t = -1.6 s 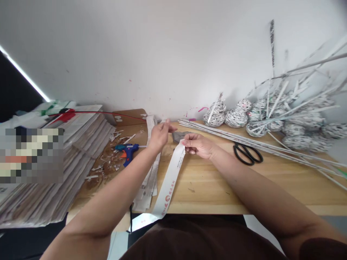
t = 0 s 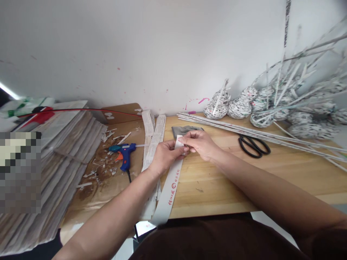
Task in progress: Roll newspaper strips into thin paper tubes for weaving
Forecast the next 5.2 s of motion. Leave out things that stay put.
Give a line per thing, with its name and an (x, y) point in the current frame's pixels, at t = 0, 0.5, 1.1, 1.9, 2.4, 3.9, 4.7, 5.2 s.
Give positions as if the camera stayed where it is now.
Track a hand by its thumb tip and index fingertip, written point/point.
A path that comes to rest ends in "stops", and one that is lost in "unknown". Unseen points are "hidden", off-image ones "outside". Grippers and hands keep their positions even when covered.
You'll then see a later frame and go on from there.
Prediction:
left hand: (190, 149)/(188, 148) (189, 147)/(189, 147) (189, 147)/(191, 149) (194, 154)/(192, 154) (193, 152)/(194, 155) (189, 146)/(191, 151) (192, 153)/(193, 154) (194, 151)/(197, 156)
right hand: (178, 138)/(184, 141) (179, 137)/(182, 142) (177, 139)/(183, 142) (179, 138)/(187, 143) (180, 138)/(183, 141) (185, 129)/(188, 139) (180, 139)/(181, 145) (179, 142)/(188, 146)

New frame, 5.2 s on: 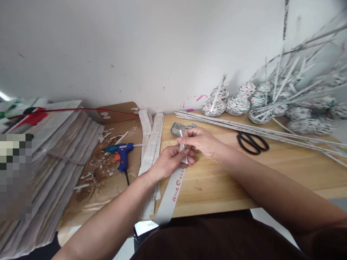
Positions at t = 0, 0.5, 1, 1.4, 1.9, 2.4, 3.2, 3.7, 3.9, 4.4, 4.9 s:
white newspaper strip with red print (rolled into a tube): (175, 181) (178, 180) (177, 179) (178, 179) (178, 178) (181, 180) (181, 178) stops
left hand: (192, 150)/(195, 154) (193, 152)/(197, 159) (192, 151)/(196, 157) (194, 151)/(195, 157) (192, 151)/(195, 157) (196, 156)/(198, 165) (195, 154)/(198, 161) stops
right hand: (176, 140)/(186, 144) (177, 138)/(184, 142) (178, 138)/(189, 141) (178, 141)/(186, 143) (178, 139)/(187, 141) (181, 130)/(184, 135) (180, 138)/(180, 143) (181, 135)/(186, 139) (180, 138)/(178, 144) (181, 134)/(188, 139) (180, 138)/(184, 142)

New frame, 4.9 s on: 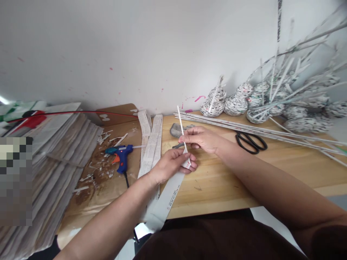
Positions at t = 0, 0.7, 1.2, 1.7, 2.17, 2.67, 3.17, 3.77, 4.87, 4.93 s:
white newspaper strip with red print (rolled into a tube): (181, 176) (184, 169) (185, 165) (186, 164) (187, 167) (186, 171) (124, 220) (195, 169) (191, 165) (192, 165)
left hand: (193, 153)/(196, 161) (193, 153)/(196, 160) (193, 153)/(196, 160) (193, 153)/(196, 160) (193, 154)/(197, 162) (193, 157)/(196, 165) (127, 197)/(136, 206) (197, 151)/(204, 158) (199, 154)/(201, 160) (200, 155)/(201, 161)
right hand: (179, 139)/(183, 142) (180, 135)/(186, 139) (180, 138)/(183, 140) (181, 130)/(180, 139) (180, 133)/(182, 140) (186, 123)/(180, 147) (167, 194)/(158, 193) (183, 128)/(176, 141) (182, 130)/(185, 135) (183, 130)/(186, 135)

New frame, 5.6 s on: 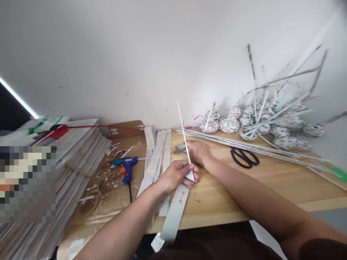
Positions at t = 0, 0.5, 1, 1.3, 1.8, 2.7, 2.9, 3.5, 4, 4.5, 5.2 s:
white newspaper strip with red print (rolled into a tube): (190, 175) (190, 173) (190, 175) (191, 177) (192, 177) (192, 176) (192, 176) (192, 174) (192, 169) (192, 165) (191, 161)
right hand: (186, 147)/(186, 150) (189, 142)/(185, 134) (187, 141)/(182, 146) (186, 143)/(184, 147) (186, 144)/(188, 150) (185, 146)/(187, 151) (186, 145)/(187, 150) (187, 146)/(188, 150) (187, 146)/(189, 150) (187, 152)/(185, 154) (187, 155)/(187, 157)

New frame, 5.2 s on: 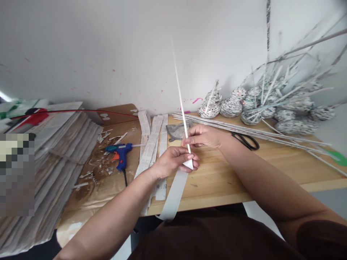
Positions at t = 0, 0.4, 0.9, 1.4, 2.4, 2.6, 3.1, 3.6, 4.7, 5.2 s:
white newspaper strip with red print (rolled into a tube): (189, 147) (187, 139) (187, 137) (186, 132) (183, 131) (185, 131) (181, 117) (184, 109) (189, 99) (191, 92)
right hand: (184, 141)/(184, 143) (185, 136)/(187, 139) (185, 137)/(183, 141) (185, 126)/(184, 135) (184, 125)/(176, 128) (182, 135)/(181, 140) (183, 135)/(181, 140) (183, 136)/(185, 139) (187, 134)/(183, 136) (187, 133)/(187, 135)

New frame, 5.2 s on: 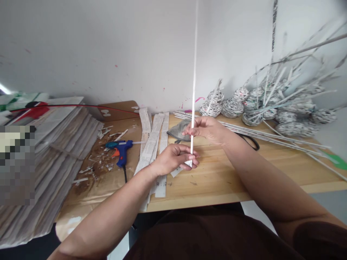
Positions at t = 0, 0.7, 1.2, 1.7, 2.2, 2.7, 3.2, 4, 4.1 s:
white newspaper strip with red print (rolled into a tube): (194, 90) (204, 81) (209, 71) (143, 57) (125, 61) (139, 63) (215, 53) (270, 95) (272, 112)
left hand: (197, 156)/(198, 156) (197, 156)/(198, 156) (192, 152)/(193, 149) (180, 137)/(179, 135) (174, 131)/(171, 133) (177, 134)/(176, 134) (178, 139)/(176, 123) (181, 136)/(182, 131) (180, 136)/(182, 132)
right hand: (189, 132)/(188, 133) (190, 135)/(186, 134) (185, 136)/(188, 135) (178, 142)/(180, 135) (174, 145)/(179, 148) (175, 146)/(177, 147) (176, 139)/(174, 137) (189, 123)/(190, 123) (185, 128)/(185, 128)

